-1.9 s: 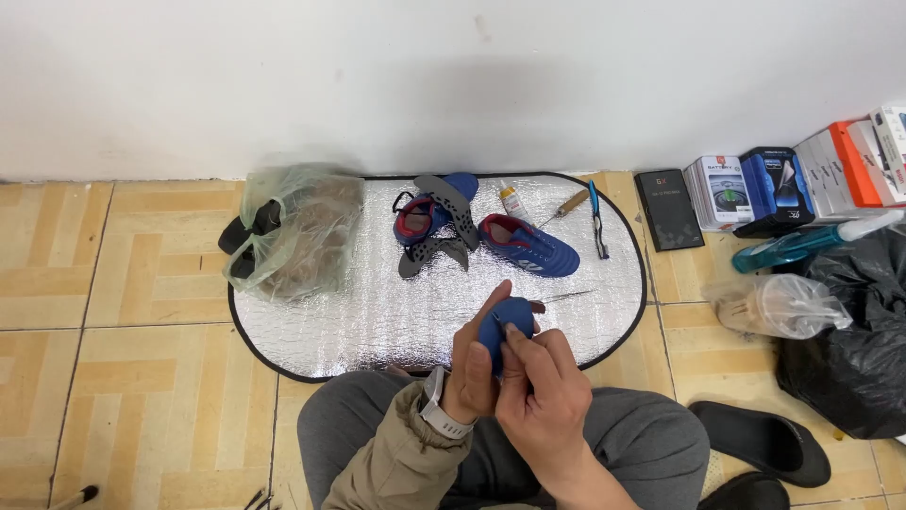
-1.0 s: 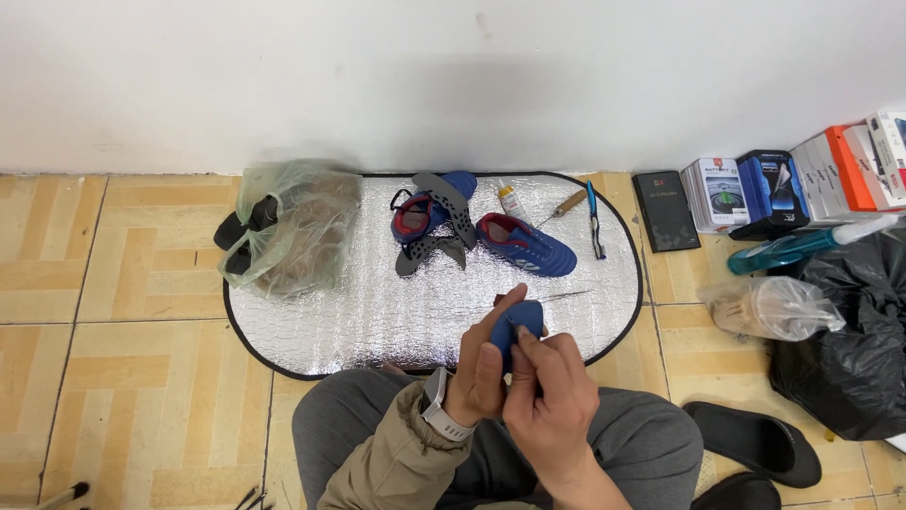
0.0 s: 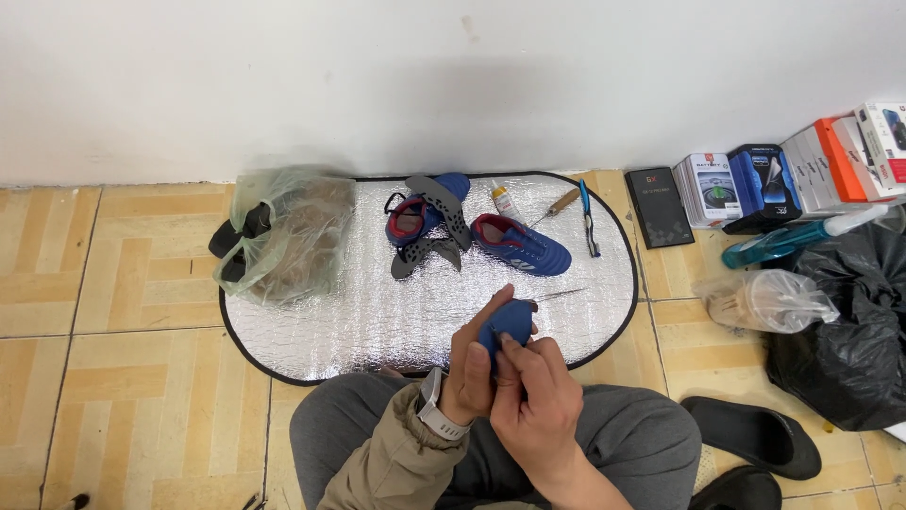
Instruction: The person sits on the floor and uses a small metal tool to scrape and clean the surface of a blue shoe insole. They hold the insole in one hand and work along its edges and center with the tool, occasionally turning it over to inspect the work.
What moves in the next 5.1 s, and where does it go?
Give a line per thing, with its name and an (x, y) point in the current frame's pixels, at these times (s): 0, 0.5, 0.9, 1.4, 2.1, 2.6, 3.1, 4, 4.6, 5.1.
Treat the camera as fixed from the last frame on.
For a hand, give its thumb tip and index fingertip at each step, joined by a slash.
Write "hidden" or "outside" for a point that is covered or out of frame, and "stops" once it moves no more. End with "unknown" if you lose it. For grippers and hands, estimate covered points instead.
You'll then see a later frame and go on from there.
metal scraping tool with pale wooden handle: (498, 337) (507, 324) (492, 334) (499, 323) (507, 318) (503, 325) (517, 317) (509, 314) stops
right hand: (527, 340)/(526, 326) (509, 350)/(508, 333) (501, 352)/(499, 335) (507, 342)/(505, 327) (513, 340)/(509, 325) (514, 346)/(509, 329) (522, 337)/(519, 323) (516, 334)/(510, 320) stops

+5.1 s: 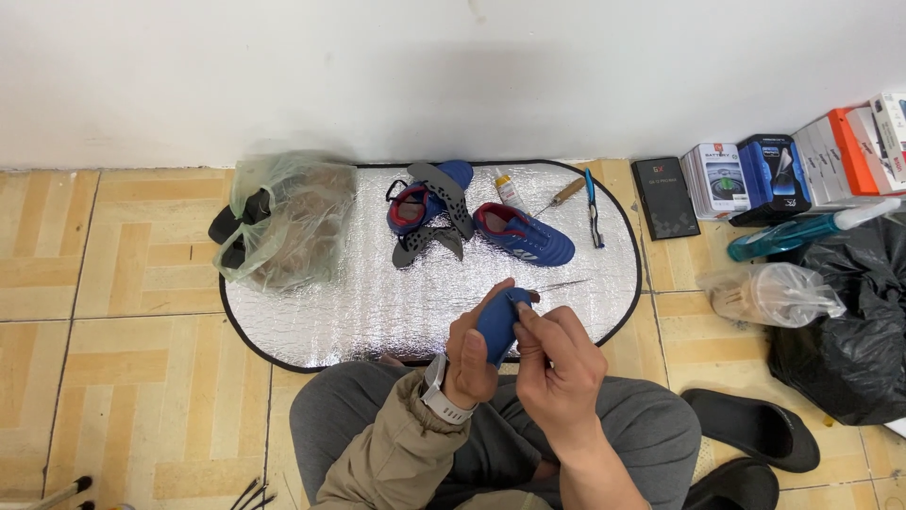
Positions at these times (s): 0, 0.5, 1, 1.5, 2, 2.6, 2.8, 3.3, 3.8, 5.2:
blue shoe insole: (497, 329) (496, 327) (502, 326) (492, 352) (490, 361) (490, 362) (491, 362) (489, 361) (493, 360) (496, 360)
metal scraping tool with pale wooden handle: (515, 305) (515, 306) (560, 293) (582, 291) (590, 292) (597, 285) (597, 288) (597, 287) (599, 284) (596, 292)
left hand: (480, 332)/(513, 283) (482, 332)/(513, 282) (481, 318)/(516, 272) (454, 292)/(525, 329) (463, 306)/(515, 337) (461, 311)/(515, 343) (460, 315)/(517, 342) stops
right hand: (522, 325)/(516, 312) (522, 326)/(519, 314) (558, 311)/(556, 300) (599, 282)/(542, 282) (582, 283)/(549, 280) (579, 281)/(550, 280) (577, 283)/(548, 282) (576, 288)/(549, 287) (578, 286)/(550, 285) (576, 304)/(551, 291)

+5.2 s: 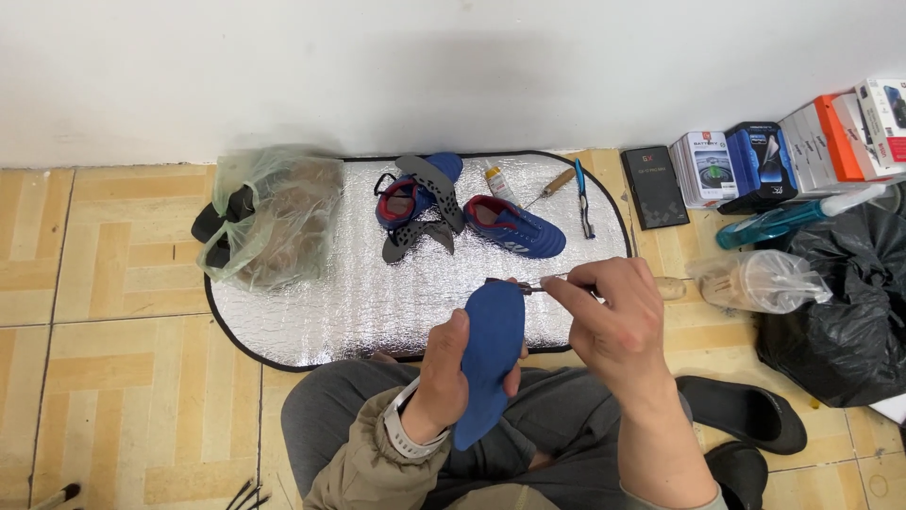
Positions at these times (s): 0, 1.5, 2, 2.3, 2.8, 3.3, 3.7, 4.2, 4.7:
blue shoe insole: (490, 361) (590, 282) (588, 268) (585, 271) (607, 286) (527, 391) outside outside outside
metal scraping tool with pale wooden handle: (589, 290) (568, 315) (548, 303) (545, 307) (518, 292) (510, 331) (532, 378) (522, 481) (491, 468)
left hand: (455, 315)/(514, 336) (568, 314)/(566, 321) (542, 304)/(548, 317) (540, 309)/(545, 318) (535, 300)/(528, 301) (543, 378)/(547, 343) (521, 495)/(554, 462) (502, 509)/(501, 419) (505, 509)/(502, 434)
right hand: (569, 303)/(544, 289) (608, 289)/(599, 288) (589, 284)/(588, 284) (596, 286)/(594, 286) (612, 292)/(611, 291) (597, 345)/(558, 337) (564, 339)/(551, 357) (540, 507)/(527, 484) (528, 505)/(502, 478)

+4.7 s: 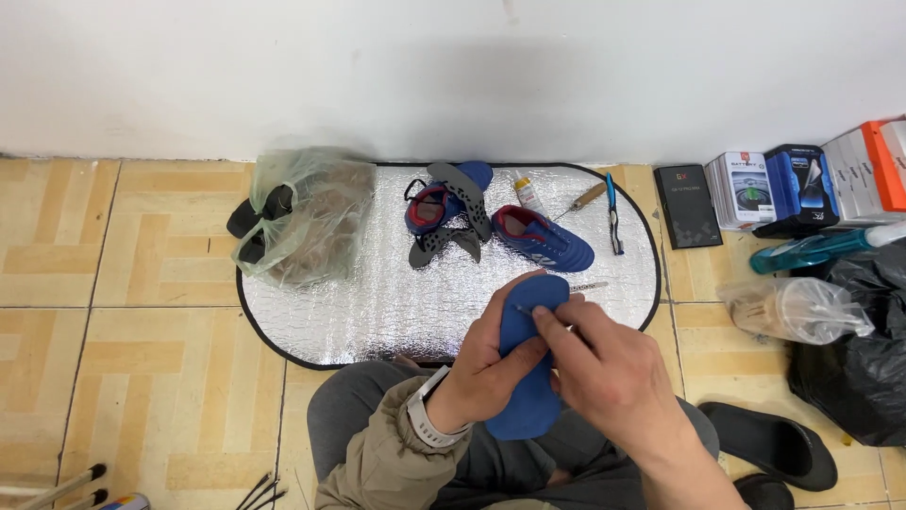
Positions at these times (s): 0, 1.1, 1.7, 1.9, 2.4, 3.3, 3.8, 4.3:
metal scraping tool with pale wooden handle: (531, 312) (549, 296) (545, 299) (546, 299) (553, 299) (558, 298) (552, 301) (538, 308)
right hand: (563, 349)/(542, 313) (560, 313)/(556, 297) (558, 324)/(552, 303) (559, 321)/(554, 302) (560, 321)/(556, 304) (562, 326)/(558, 303) (564, 324)/(559, 304) (556, 331)/(547, 310)

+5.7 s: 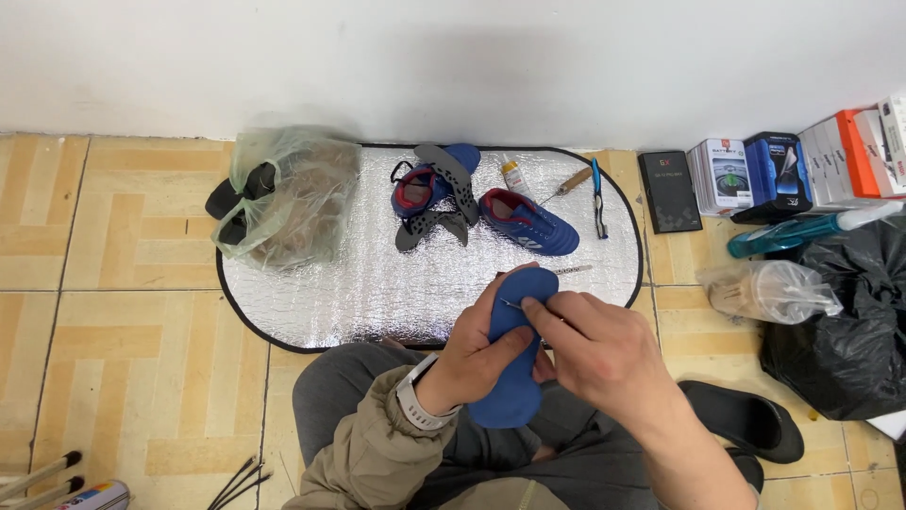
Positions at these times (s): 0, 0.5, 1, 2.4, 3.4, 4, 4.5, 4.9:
blue shoe insole: (514, 350) (514, 355) (515, 342) (512, 372) (512, 363) stops
metal scraping tool with pale wooden handle: (520, 306) (523, 304) (545, 275) (576, 288) (571, 284) (557, 295) (556, 292) (565, 284)
left hand: (531, 327)/(538, 263) (532, 333)/(544, 269) (507, 341)/(545, 261) (513, 299)/(570, 294) (511, 296)/(567, 278) (509, 295)/(565, 271) (511, 300)/(566, 273) (508, 296)/(560, 267)
right hand: (555, 300)/(521, 306) (564, 298)/(528, 310) (576, 280)/(549, 287) (610, 271)/(582, 286) (611, 281)/(572, 287) (602, 289)/(561, 293) (598, 285)/(561, 291) (597, 280)/(567, 291)

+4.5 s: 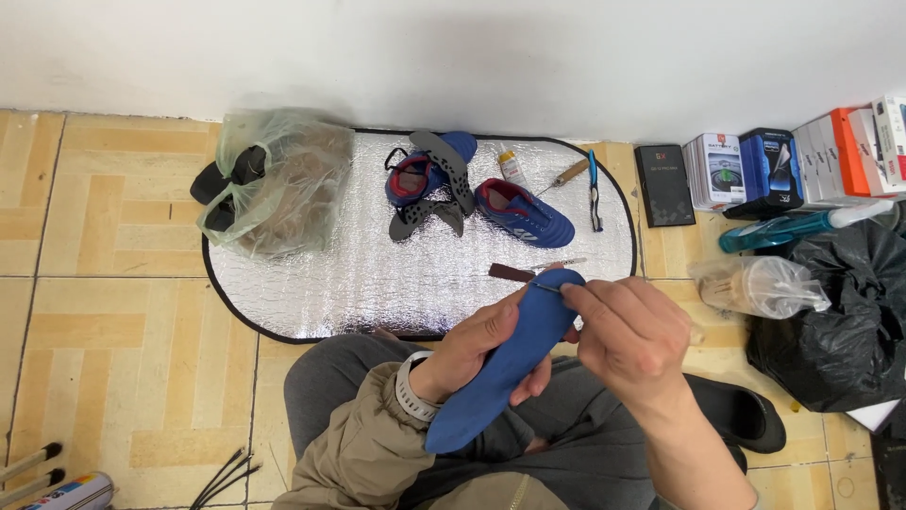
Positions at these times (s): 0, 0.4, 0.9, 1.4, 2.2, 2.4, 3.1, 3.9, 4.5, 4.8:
blue shoe insole: (510, 360) (510, 357) (501, 343) (505, 344) (511, 347) (513, 347) (521, 349) (521, 348) (507, 345) (499, 337)
metal scraping tool with pale wooden handle: (558, 290) (567, 282) (532, 314) (537, 302) (557, 280) (565, 271) (592, 280) (594, 302) hidden hidden
left hand: (510, 298)/(566, 270) (507, 293)/(559, 264) (493, 280)/(535, 247) (499, 285)/(536, 251) (504, 296)/(534, 255) (504, 296)/(532, 253) (519, 294)/(553, 254) (514, 286)/(554, 255) (501, 284)/(537, 252) (496, 277)/(528, 248)
right hand: (601, 283)/(563, 289) (600, 279)/(568, 289) (568, 303)/(537, 308) (573, 293)/(547, 298) (575, 277)/(560, 279) (579, 281)/(559, 281) (600, 284)/(595, 287) (598, 307)/(593, 308) unknown

